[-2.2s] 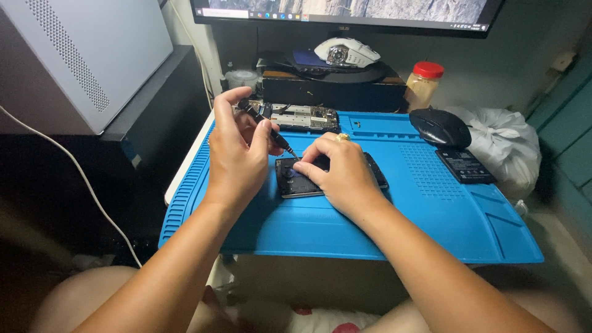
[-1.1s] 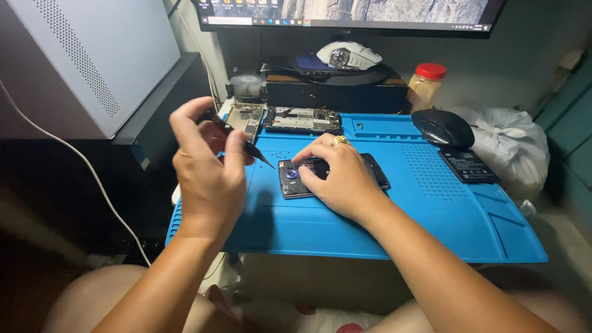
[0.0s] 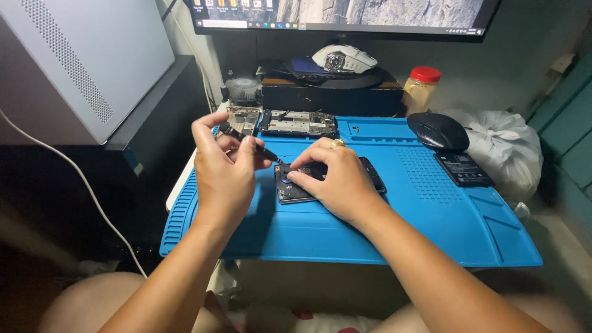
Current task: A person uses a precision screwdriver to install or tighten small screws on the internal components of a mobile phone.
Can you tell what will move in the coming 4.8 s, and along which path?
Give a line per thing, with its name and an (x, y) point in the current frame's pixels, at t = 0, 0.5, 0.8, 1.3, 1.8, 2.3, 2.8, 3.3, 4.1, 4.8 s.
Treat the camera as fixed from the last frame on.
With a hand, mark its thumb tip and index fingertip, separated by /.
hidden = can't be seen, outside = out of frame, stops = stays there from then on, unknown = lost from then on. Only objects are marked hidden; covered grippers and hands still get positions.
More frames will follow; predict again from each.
black precision screwdriver: (253, 146) (252, 147) (254, 147) (255, 147) (254, 145) (244, 158) (255, 159) (276, 156) stops
left hand: (247, 140)/(227, 116) (248, 142)/(226, 117) (249, 143)/(229, 118) (249, 144)/(230, 117) (250, 139)/(227, 112) (247, 153)/(222, 124) (257, 156)/(239, 124) (277, 141)/(282, 117) (274, 139)/(282, 114) (278, 143)/(283, 115)
right hand: (293, 174)/(293, 167) (294, 173)/(299, 173) (293, 173)/(300, 175) (293, 177)/(299, 176) (284, 184)/(295, 168) (292, 175)/(290, 166) (292, 173)/(291, 167) (292, 174)/(292, 170) (412, 186)/(404, 176) (424, 190)/(426, 196)

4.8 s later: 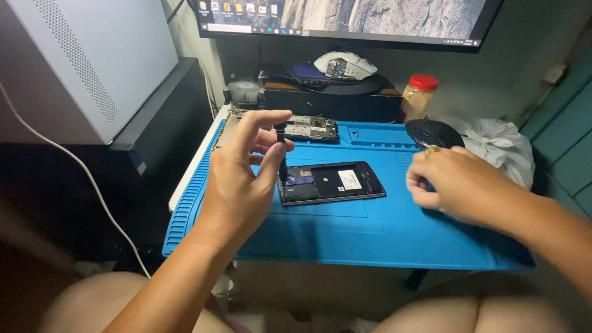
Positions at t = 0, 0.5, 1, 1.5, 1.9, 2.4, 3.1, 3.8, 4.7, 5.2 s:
black precision screwdriver: (282, 155) (287, 157) (283, 158) (284, 158) (285, 156) (290, 156) (234, 152) (234, 148) (238, 150) (247, 149)
black phone with white label: (330, 183) (330, 183) (330, 183) (330, 183) (332, 182) (332, 182) (335, 177) (393, 144) (341, 186) (343, 189)
left hand: (284, 143)/(290, 117) (293, 145)/(297, 120) (284, 150)/(290, 119) (287, 148)/(293, 118) (282, 147)/(294, 118) (289, 144)/(303, 117) (219, 139)/(199, 123) (223, 143)/(202, 131) (227, 144)/(208, 133) (233, 145)/(215, 128)
right hand: (421, 193)/(423, 199) outside (366, 251)/(423, 258) (360, 194)/(350, 165) (360, 196)/(343, 157) (360, 197)/(343, 159) (361, 198)/(347, 156) (360, 122)/(361, 97) (315, 165)/(310, 168) (293, 172)/(295, 159)

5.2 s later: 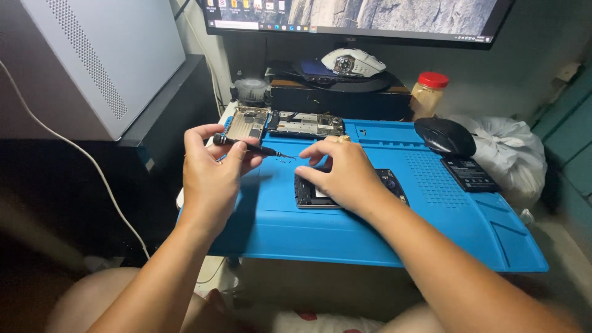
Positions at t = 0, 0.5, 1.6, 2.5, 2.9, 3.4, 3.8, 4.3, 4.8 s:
black precision screwdriver: (253, 148) (259, 152) (260, 153) (276, 135) (283, 137) (292, 137) (295, 140) stops
left hand: (240, 144)/(221, 127) (248, 147)/(231, 128) (251, 149)/(233, 130) (275, 128)/(261, 99) (283, 128)/(275, 98) (298, 124)/(293, 95) (305, 115)/(301, 112) (307, 119)/(311, 124) (307, 117)/(312, 120)

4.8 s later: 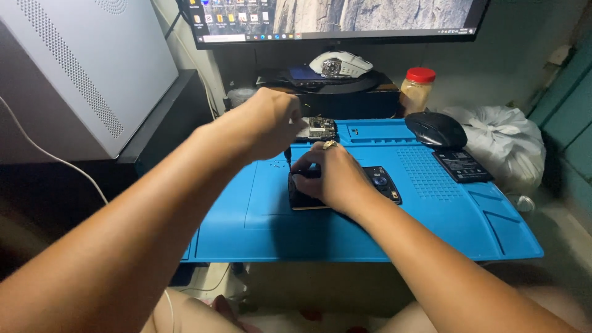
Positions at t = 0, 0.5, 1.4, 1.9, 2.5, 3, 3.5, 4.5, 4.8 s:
black precision screwdriver: (288, 149) (287, 150) (240, 149) (249, 156) (255, 165) stops
left hand: (294, 121)/(300, 124) (291, 120)/(301, 118) (234, 136)/(232, 121) (235, 140)/(229, 127) (243, 150)/(238, 135) stops

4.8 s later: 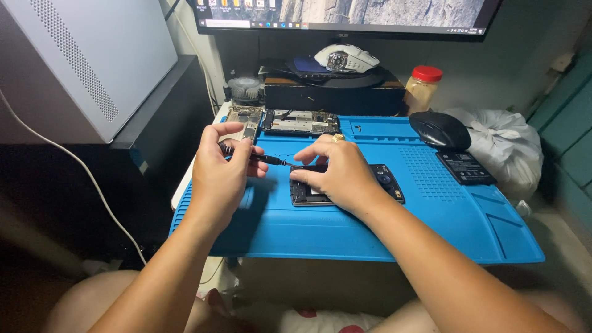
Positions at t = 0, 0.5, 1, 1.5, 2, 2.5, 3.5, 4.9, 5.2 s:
black precision screwdriver: (259, 157) (258, 156) (257, 157) (261, 156) (280, 146) (298, 146) stops
left hand: (246, 139)/(240, 125) (241, 138)/(235, 124) (242, 139)/(235, 126) (246, 137)/(243, 117) (276, 131)/(280, 104) (298, 126)/(314, 118) (300, 122)/(311, 116) (303, 125)/(319, 119) (303, 125)/(318, 118)
right hand: (292, 177)/(296, 161) (299, 183)/(303, 158) (303, 188)/(308, 171) (300, 192)/(308, 167) (300, 197)/(306, 168) (303, 195)/(307, 169) stops

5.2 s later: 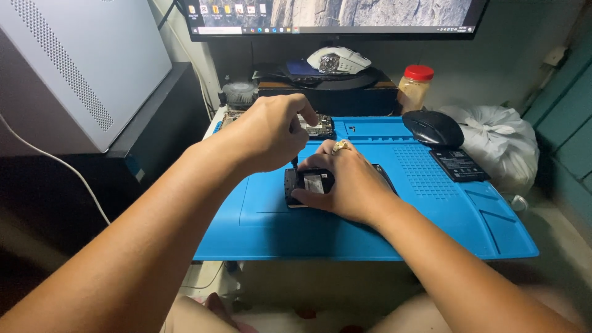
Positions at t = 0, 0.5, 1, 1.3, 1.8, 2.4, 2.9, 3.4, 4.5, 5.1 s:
black precision screwdriver: (294, 150) (295, 150) (278, 147) (259, 153) (259, 158) stops
left hand: (295, 127)/(310, 120) (294, 129)/(312, 122) (274, 128)/(288, 117) (245, 135)/(253, 125) (249, 141)/(255, 132) stops

